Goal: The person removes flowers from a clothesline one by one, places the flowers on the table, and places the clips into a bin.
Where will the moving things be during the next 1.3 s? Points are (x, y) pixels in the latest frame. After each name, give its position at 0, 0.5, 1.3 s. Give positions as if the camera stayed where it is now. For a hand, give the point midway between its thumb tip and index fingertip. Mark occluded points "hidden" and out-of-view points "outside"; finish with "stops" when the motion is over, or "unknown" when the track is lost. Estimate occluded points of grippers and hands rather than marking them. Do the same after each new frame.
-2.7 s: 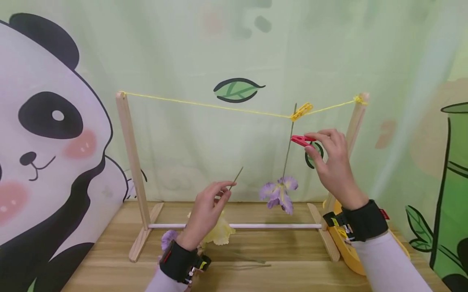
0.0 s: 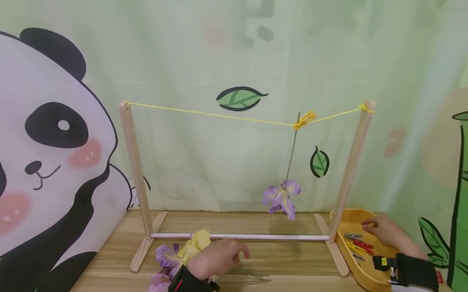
left hand: (241, 249) (250, 246) (268, 193)

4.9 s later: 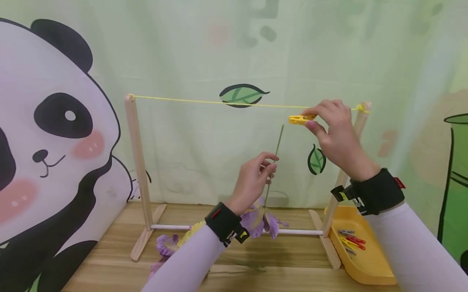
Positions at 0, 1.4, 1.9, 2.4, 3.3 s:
yellow clothespin: hidden (373, 169) (368, 180) (353, 204) (346, 235)
purple artificial flower: hidden (186, 217) (174, 225) (173, 243) (177, 240)

